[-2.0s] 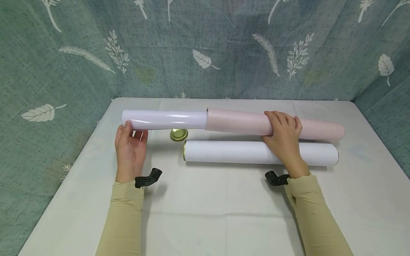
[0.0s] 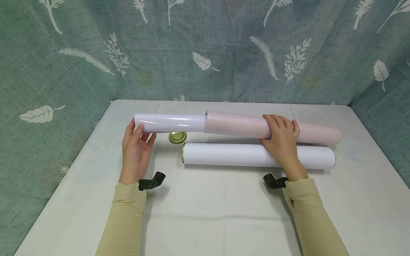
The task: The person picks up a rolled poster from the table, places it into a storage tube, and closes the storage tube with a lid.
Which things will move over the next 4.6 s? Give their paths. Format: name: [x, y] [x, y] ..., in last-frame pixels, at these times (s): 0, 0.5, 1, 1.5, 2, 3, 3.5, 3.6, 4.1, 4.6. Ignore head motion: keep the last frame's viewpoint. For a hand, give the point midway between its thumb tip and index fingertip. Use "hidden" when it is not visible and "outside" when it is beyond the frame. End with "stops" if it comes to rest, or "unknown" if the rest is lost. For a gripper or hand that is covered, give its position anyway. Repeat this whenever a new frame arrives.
glossy white rolled poster: [170, 123] [171, 123] [173, 123] [174, 123] [178, 120] [182, 119] [182, 119] [182, 118] [181, 119] [185, 120]
left hand: [134, 121] [136, 122] [139, 122] [141, 122] [147, 120] [153, 119] [152, 119] [152, 118] [152, 118] [158, 119]

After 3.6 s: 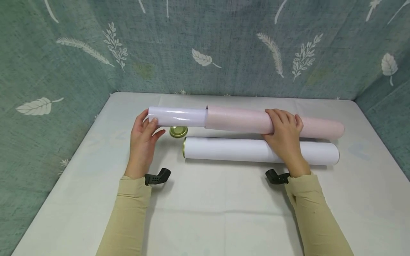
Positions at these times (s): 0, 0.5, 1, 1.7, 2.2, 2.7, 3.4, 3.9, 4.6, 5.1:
glossy white rolled poster: [178, 117] [177, 118] [181, 119] [183, 120] [183, 121] [185, 121] [186, 121] stops
left hand: [146, 115] [146, 115] [152, 117] [155, 119] [157, 120] [160, 120] [162, 120] [163, 121] [164, 123] [166, 127]

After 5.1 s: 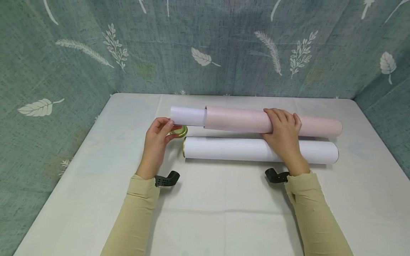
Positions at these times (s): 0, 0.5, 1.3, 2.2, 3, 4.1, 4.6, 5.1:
glossy white rolled poster: [188, 116] [189, 117] [192, 118] [193, 118] [194, 118] [196, 117] stops
left hand: [165, 123] [168, 125] [173, 127] [175, 127] [178, 127] [182, 127] [184, 128] [185, 127]

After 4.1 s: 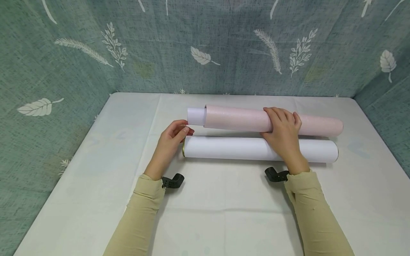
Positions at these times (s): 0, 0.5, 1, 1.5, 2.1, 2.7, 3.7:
left hand: [181, 126] [183, 127] [185, 127] [185, 127] [186, 127] stops

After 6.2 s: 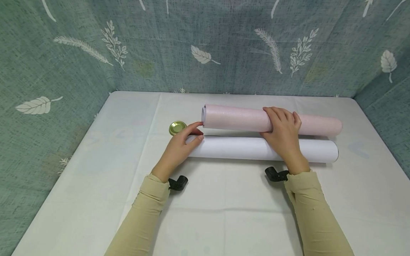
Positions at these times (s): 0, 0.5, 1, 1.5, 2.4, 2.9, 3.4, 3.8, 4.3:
gold metal lid: [177, 128] [177, 128] [177, 128] [177, 128] [178, 128] [177, 132] [178, 138] [176, 140] [173, 141]

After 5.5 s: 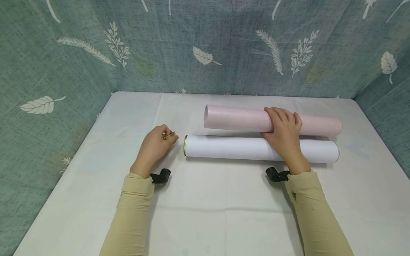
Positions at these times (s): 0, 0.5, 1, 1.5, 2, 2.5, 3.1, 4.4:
gold metal lid: [169, 135] [169, 132] [171, 132] [173, 128] [185, 125] [194, 124] [195, 124] [202, 124]
left hand: [166, 137] [166, 136] [170, 136] [169, 126] [179, 121] [187, 118] [189, 118] [200, 121]

